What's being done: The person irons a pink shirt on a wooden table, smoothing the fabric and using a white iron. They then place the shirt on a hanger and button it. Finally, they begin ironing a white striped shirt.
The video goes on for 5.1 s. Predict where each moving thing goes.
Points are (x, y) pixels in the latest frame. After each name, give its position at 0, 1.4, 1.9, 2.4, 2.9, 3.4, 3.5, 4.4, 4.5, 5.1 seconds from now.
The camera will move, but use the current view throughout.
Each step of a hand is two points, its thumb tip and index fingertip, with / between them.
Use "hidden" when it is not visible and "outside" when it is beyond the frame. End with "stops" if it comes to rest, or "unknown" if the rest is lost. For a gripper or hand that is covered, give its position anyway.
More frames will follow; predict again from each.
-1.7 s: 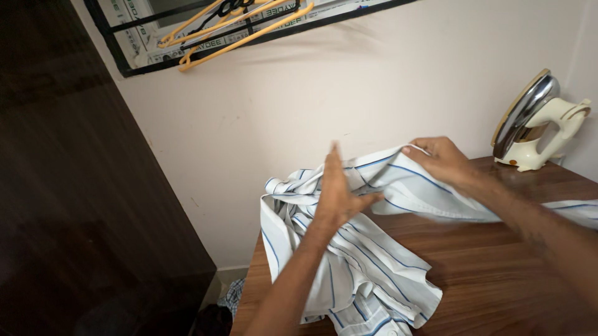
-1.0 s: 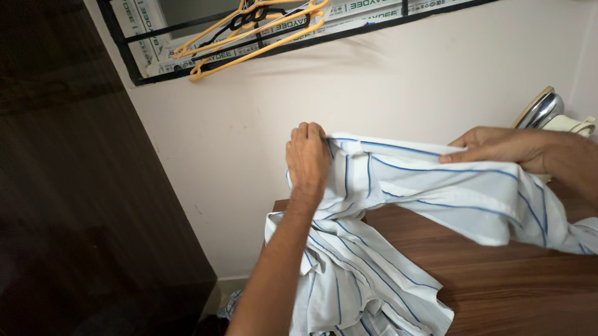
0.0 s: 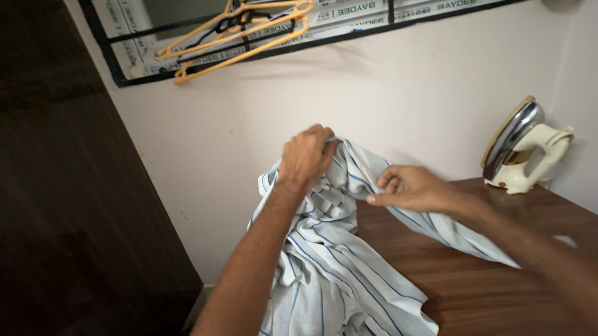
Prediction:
white shirt with blue stripes: (336, 238) (271, 239) (282, 252) (289, 227) (296, 240) (322, 251) (319, 252) (318, 248) (321, 254) (312, 252)
left hand: (336, 141)/(331, 139) (255, 127)/(250, 125) (267, 125)/(259, 127) (271, 179)/(268, 177) (314, 200)/(313, 189) (349, 292)/(347, 265) (339, 297)/(341, 270) (322, 249)/(311, 221) (322, 263)/(305, 227) (324, 232)/(305, 218)
right hand: (368, 201)/(382, 189) (445, 192)/(461, 192) (421, 236)/(419, 225) (495, 152)/(495, 157) (544, 175)/(541, 171) (446, 222)/(459, 208) (439, 217)/(455, 199) (432, 224)/(461, 194) (433, 225)/(460, 197) (442, 232)/(446, 202)

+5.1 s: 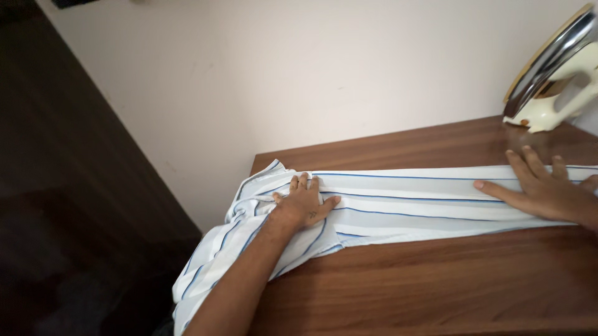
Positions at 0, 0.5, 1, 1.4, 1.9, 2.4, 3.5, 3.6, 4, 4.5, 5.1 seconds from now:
white shirt with blue stripes: (322, 219) (344, 205) (338, 207) (333, 203) (353, 205) (360, 194) (344, 187) (345, 186) (348, 181) (357, 186) (321, 194)
cream and chrome iron: (553, 77) (553, 77) (553, 77) (553, 77) (553, 77) (553, 77) (553, 77) (553, 77) (553, 77) (554, 86) (503, 85)
left hand: (338, 199)/(314, 180) (342, 184)/(313, 168) (359, 193)/(328, 171) (360, 185)/(335, 169) (373, 187)/(341, 166) (364, 179)/(334, 159) (351, 176)/(326, 160) (355, 177)/(329, 159) (372, 175)/(344, 156) (376, 175)/(350, 160) (340, 165)/(334, 159)
right hand: (487, 197)/(495, 158) (518, 164)/(556, 137) (539, 159)/(583, 140) (556, 156)/(591, 148) (471, 194)/(458, 169) (458, 187)/(450, 166) (453, 177)/(454, 155) (459, 174)/(462, 152) (493, 150)/(509, 148) (537, 90)/(555, 98) (495, 67)/(500, 82)

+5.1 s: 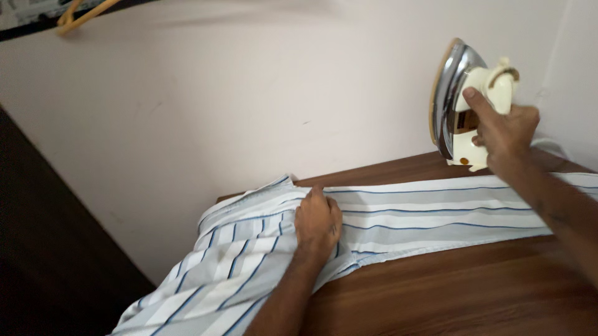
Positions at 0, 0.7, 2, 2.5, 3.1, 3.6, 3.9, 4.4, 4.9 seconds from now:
white shirt with blue stripes: (313, 233) (267, 254) (269, 252) (267, 252) (272, 254) (259, 260) (257, 260) (260, 258) (266, 251)
cream and chrome iron: (470, 109) (381, 210) (372, 224) (364, 219) (352, 207) (368, 219) (358, 208) (360, 208) (396, 199)
left hand: (330, 199)/(322, 193) (301, 217)/(294, 198) (299, 214)/(291, 195) (293, 215)/(286, 197) (287, 215)/(279, 200) (277, 219)/(269, 202) (276, 224)/(270, 198) (300, 213)/(282, 199) (295, 214)/(286, 198)
right hand: (469, 93)/(474, 106) (336, 189)/(369, 194) (321, 194)/(349, 194) (316, 196)/(348, 200) (308, 186)/(335, 177) (315, 209)/(351, 206) (309, 199)/(345, 191) (313, 196)/(347, 183) (354, 195)/(380, 187)

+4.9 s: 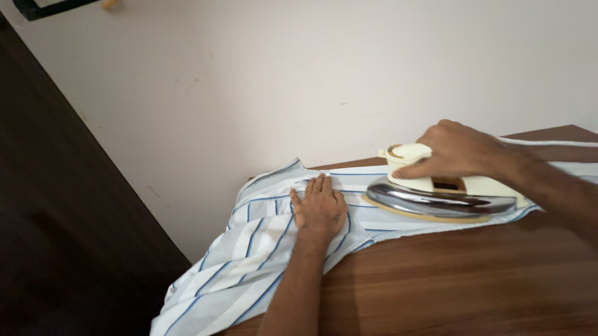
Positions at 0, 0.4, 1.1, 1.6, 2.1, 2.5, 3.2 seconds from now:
white shirt with blue stripes: (304, 229) (296, 230) (286, 231) (283, 233) (283, 235) (280, 236) (286, 235)
cream and chrome iron: (444, 187) (412, 182) (402, 181) (379, 172) (381, 176) (400, 193) (436, 203)
left hand: (336, 194)/(326, 177) (336, 198)/(302, 170) (320, 200)/(311, 179) (319, 201)/(310, 180) (313, 202)/(307, 184) (310, 198)/(305, 178) (314, 196)/(305, 177)
right hand: (404, 177)/(434, 170) (372, 175)/(406, 168) (365, 175)/(402, 165) (337, 158)/(372, 146) (337, 165)/(374, 153) (353, 181)/(394, 172) (396, 200)/(418, 185)

